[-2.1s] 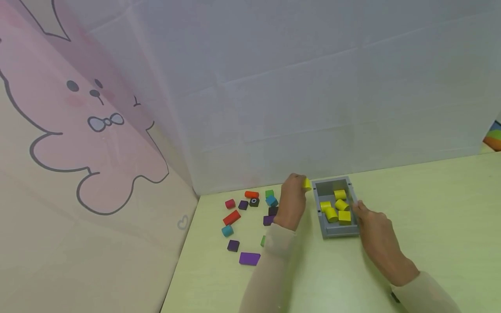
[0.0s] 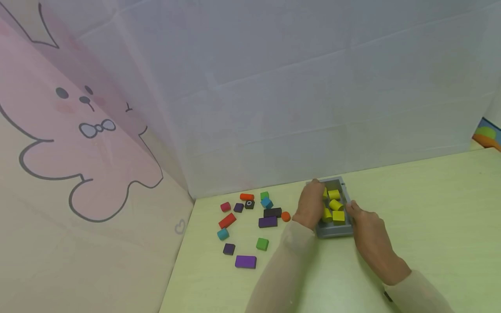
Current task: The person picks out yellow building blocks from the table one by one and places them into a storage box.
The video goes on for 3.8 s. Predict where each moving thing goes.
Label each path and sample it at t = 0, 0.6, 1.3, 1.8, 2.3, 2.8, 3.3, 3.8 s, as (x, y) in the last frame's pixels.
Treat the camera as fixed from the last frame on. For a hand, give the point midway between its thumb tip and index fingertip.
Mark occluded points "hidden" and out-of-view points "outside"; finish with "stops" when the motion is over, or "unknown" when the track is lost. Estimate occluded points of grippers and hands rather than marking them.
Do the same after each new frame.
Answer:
left hand: (318, 196) (324, 199) (326, 197) (328, 198) (328, 200) (328, 199) (328, 201) (322, 201)

